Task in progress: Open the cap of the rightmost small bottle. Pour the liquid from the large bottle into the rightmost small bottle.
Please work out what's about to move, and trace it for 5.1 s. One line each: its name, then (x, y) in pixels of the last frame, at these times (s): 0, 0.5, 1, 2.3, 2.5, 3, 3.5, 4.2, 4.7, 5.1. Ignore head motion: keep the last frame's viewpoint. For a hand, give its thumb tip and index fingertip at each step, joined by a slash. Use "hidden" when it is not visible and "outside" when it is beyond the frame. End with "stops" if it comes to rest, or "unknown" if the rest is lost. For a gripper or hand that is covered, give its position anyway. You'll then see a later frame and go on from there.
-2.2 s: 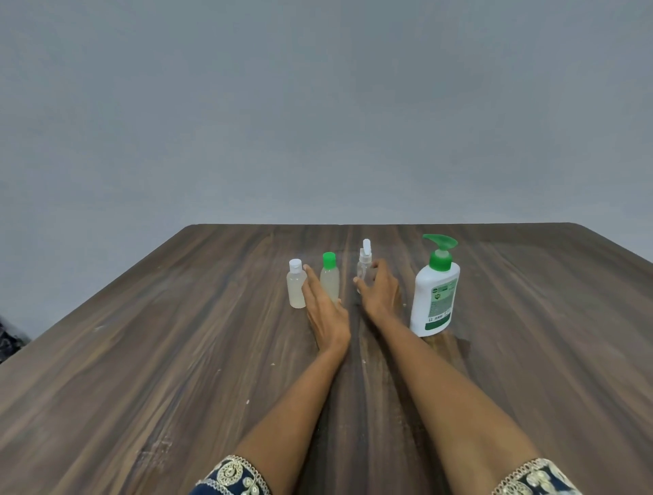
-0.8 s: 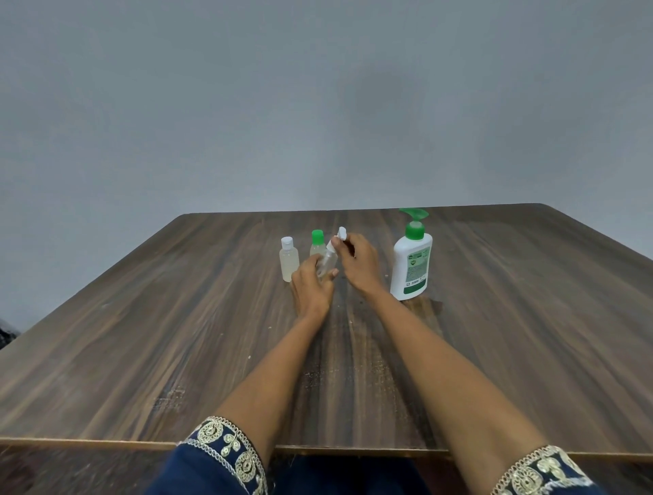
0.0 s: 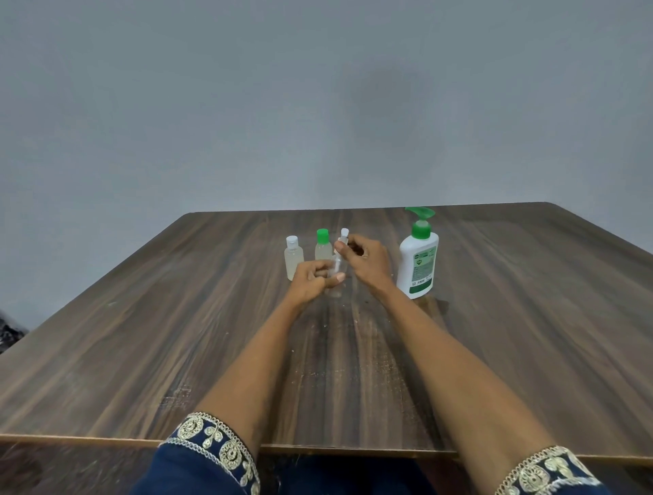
small clear plastic bottle: (338, 268) (339, 261) (343, 263) (337, 266) (337, 266) (336, 267) (333, 271) (304, 268) (306, 269) (328, 264)
small white pump cap with tube: (343, 239) (347, 233) (354, 236) (349, 236) (351, 235) (349, 236) (351, 231) (357, 227) (351, 274) (356, 279)
left hand: (343, 278)/(337, 267) (353, 271)/(336, 257) (350, 273)/(339, 263) (338, 272)/(333, 260) (336, 273)/(335, 262) (337, 272)/(335, 260) (333, 275)/(334, 265) (312, 273)/(307, 261) (317, 277)/(311, 262) (334, 278)/(325, 264)
right hand: (337, 243)/(337, 249) (340, 235)/(339, 243) (350, 238)/(348, 248) (334, 240)/(343, 239) (343, 245)/(348, 234) (334, 240)/(358, 230) (344, 237)/(356, 227) (352, 228)/(359, 222) (349, 250)/(359, 257) (380, 216)/(414, 208)

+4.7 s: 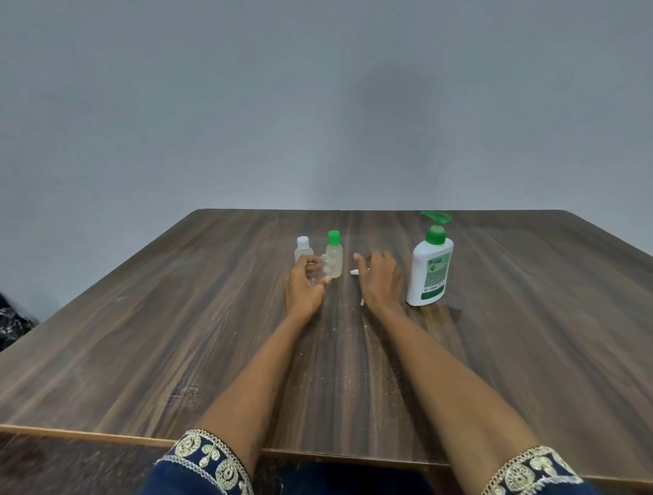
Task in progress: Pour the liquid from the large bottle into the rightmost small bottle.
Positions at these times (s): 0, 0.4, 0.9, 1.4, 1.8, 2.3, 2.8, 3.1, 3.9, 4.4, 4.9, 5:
small clear plastic bottle: (316, 270) (339, 267) (366, 272) (362, 272) (357, 264) (359, 263) (348, 259) (344, 261) (336, 274) (341, 271) stops
large white bottle with green pump: (431, 266) (431, 266) (429, 266) (423, 275) (410, 278) (403, 279) (399, 285) (397, 291) stops
left hand: (328, 280)/(321, 264) (345, 281)/(337, 266) (370, 279)/(366, 268) (366, 277)/(365, 263) (360, 275)/(360, 258) (364, 272)/(359, 255) (354, 268)/(350, 252) (349, 273)/(344, 254) (339, 287)/(336, 269) (345, 283)/(342, 264) stops
right hand: (361, 253)/(370, 260) (395, 220)/(431, 213) (398, 250)/(456, 224) (397, 256)/(449, 217) (384, 258)/(413, 218) (379, 271)/(395, 214) (368, 280)/(379, 226) (368, 288)/(365, 235) (365, 294)/(353, 249) (367, 289)/(356, 244) stops

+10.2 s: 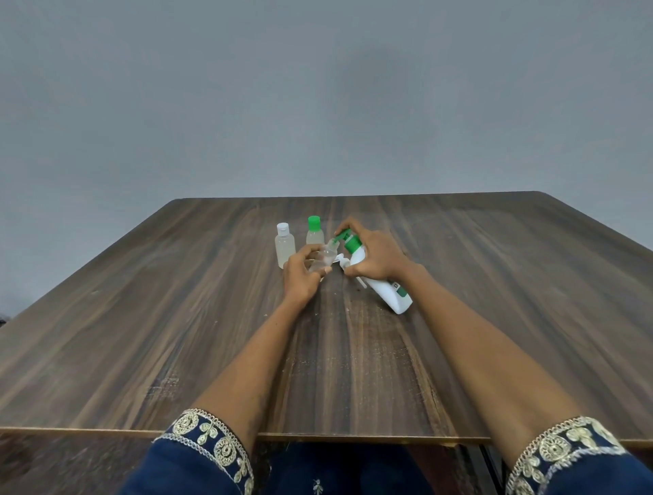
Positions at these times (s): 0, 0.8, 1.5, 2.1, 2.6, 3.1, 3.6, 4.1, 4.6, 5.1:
right hand: (345, 271)/(337, 236) (345, 266)/(341, 233) (344, 267)/(341, 227) (344, 267)/(341, 232) (339, 278)/(336, 223) (351, 275)/(343, 227) (345, 265)/(334, 211) (350, 268)/(334, 230) (350, 267)/(334, 227) (350, 262)/(339, 225)

